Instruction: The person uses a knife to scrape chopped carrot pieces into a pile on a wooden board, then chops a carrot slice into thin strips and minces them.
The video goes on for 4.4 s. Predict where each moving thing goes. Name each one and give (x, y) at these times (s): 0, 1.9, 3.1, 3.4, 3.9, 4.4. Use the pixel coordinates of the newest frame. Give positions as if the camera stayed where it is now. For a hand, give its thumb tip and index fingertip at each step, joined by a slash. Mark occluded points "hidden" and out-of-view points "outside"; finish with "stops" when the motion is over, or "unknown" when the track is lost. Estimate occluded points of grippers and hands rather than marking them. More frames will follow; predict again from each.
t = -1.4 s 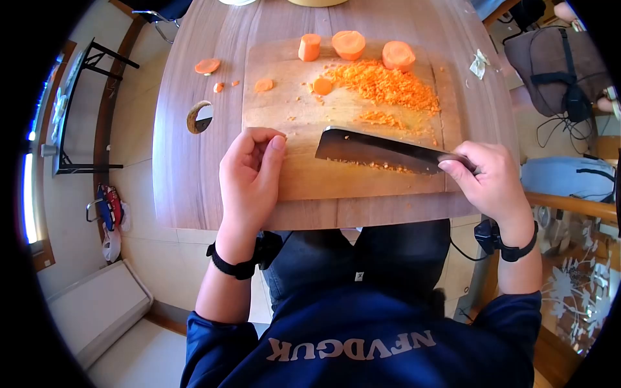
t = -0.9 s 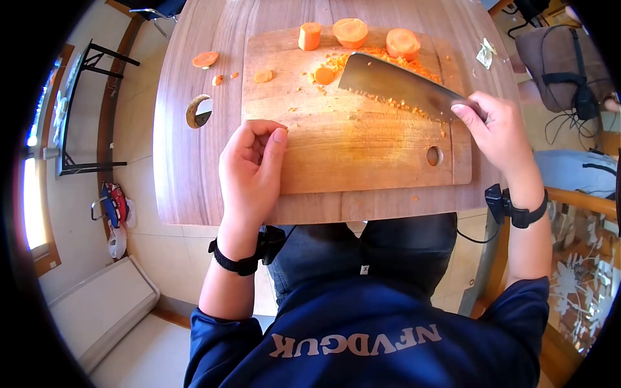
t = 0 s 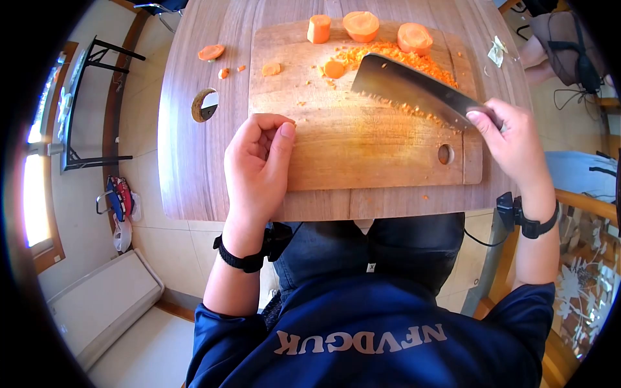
steel cleaver: (420, 92) (432, 88) (429, 49) (431, 50) stops
round carrot slice: (334, 69) (334, 69) (334, 69) (334, 68) (339, 79) (341, 88)
pile of minced carrot: (400, 60) (400, 60) (398, 72) (398, 74) stops
right hand: (470, 112)/(480, 119) (479, 95)/(487, 97) (474, 71)/(480, 90) (473, 74)/(476, 90) (476, 75)/(478, 83) (478, 74)/(478, 80)

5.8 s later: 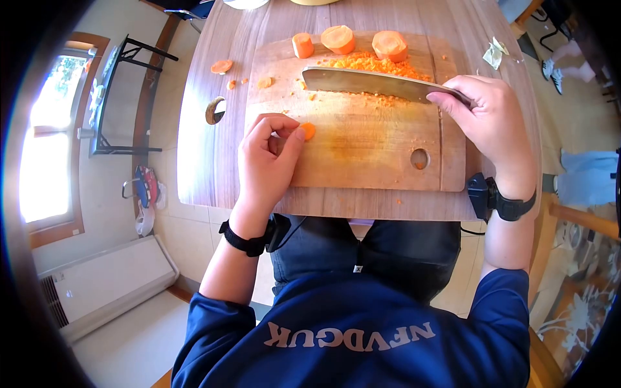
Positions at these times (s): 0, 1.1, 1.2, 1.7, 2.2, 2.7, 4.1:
steel cleaver: (383, 84) (385, 71) stops
pile of minced carrot: (374, 68) (392, 103) stops
left hand: (300, 129)/(294, 128) (392, 175)/(380, 96) (391, 175)/(379, 98) (392, 169)/(381, 100) (401, 172)/(397, 110) (419, 177)/(415, 115) (366, 142)/(349, 100)

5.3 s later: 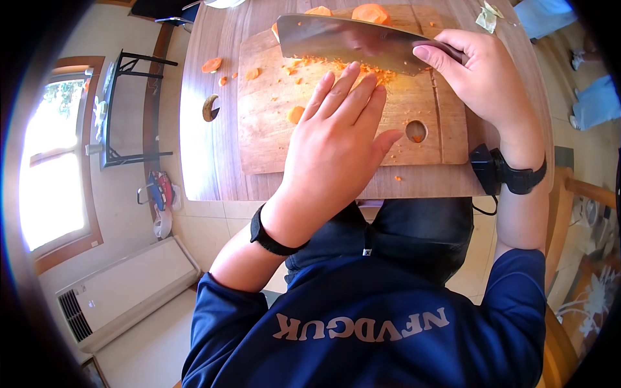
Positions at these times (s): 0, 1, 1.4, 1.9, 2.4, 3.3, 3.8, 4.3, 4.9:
steel cleaver: (363, 44) (361, 40) (360, 39) (360, 41) (361, 41) (371, 65) (375, 76) stops
pile of minced carrot: (359, 70) (359, 70) (359, 70) (359, 70) (359, 70) (341, 42) (351, 48) (365, 50) (379, 48)
left hand: (393, 133)/(382, 89) (424, 146)/(421, 102) (410, 139)/(397, 93) (396, 127)/(381, 86) (380, 120)/(365, 81) (263, 110)/(258, 104) (296, 63)/(296, 52) (319, 34)/(339, 44) (345, 38)/(362, 49)
right hand: (416, 48)/(432, 54) (418, 47)/(434, 52) (420, 49)/(431, 50) (419, 51)/(431, 53) (416, 48)/(432, 52) (439, 62)/(441, 52) (444, 68)/(441, 59) stops

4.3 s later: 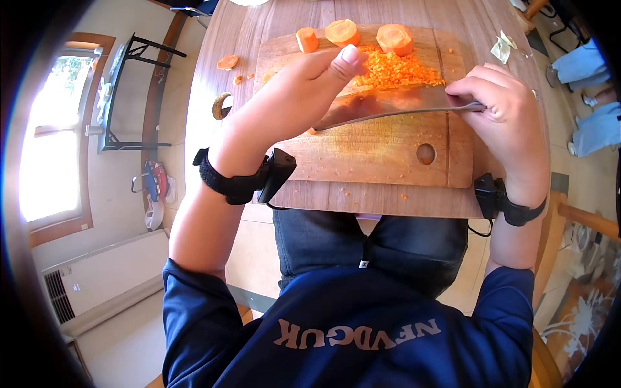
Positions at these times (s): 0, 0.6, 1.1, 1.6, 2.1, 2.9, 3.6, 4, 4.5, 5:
steel cleaver: (396, 102) (397, 102) (397, 102) (392, 105) (394, 101) (392, 84) (390, 68) (391, 58) (411, 53) (385, 104)
round carrot slice: (312, 125) (312, 125) (312, 125) (312, 125) (312, 125) (312, 125) (342, 138) stops
pile of minced carrot: (390, 71) (401, 70) (409, 71) (379, 71) stops
left hand: (352, 51)/(364, 61) (378, 59)/(386, 70) (394, 65)/(398, 53) (348, 51)/(355, 36) (328, 57)/(326, 44) (293, 115)/(284, 105) (339, 147)/(330, 130) (350, 169)/(350, 142) (345, 170)/(347, 141) (345, 175)/(346, 145)
right hand: (460, 101)/(460, 91) (458, 100)/(459, 90) (456, 101)/(460, 92) (457, 103)/(458, 92) (453, 100)/(459, 88) (444, 94)/(456, 88) (443, 86)/(452, 82) (444, 79)/(449, 74) (431, 81)/(439, 78) (418, 146)/(431, 152)

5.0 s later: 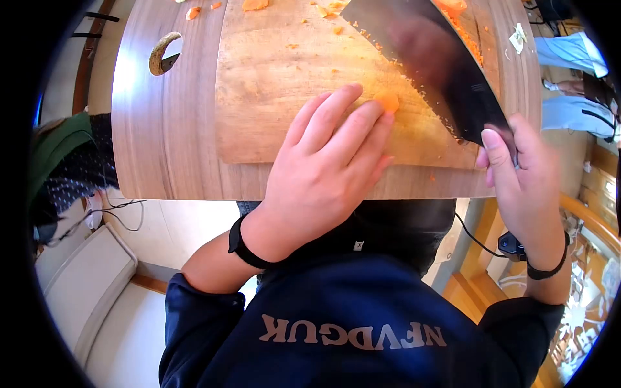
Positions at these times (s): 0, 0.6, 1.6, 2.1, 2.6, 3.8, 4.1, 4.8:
steel cleaver: (441, 70) (427, 70) (418, 69) (418, 69) (420, 63) (413, 65) (413, 66) (416, 62)
right hand: (483, 134)/(491, 141) (464, 132)/(485, 139) (462, 127)/(481, 136) (459, 131)/(471, 124) (462, 128)/(478, 130) (457, 126)/(476, 132) (456, 128)/(475, 134) (458, 125)/(473, 125)

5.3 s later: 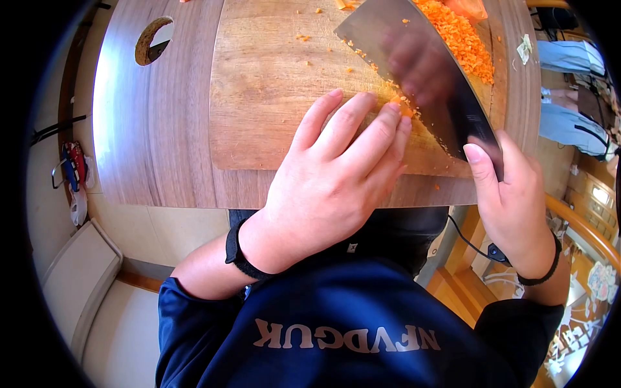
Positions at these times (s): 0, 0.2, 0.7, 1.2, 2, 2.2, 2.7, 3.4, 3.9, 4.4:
right hand: (465, 146)/(478, 144) (460, 147)/(474, 139) (467, 144)/(482, 147) (461, 146)/(476, 141) (460, 144)/(477, 149) (459, 145)/(477, 146) (459, 148)/(475, 146) (460, 149)/(477, 148) (464, 150)/(478, 148) (462, 157)/(476, 156)

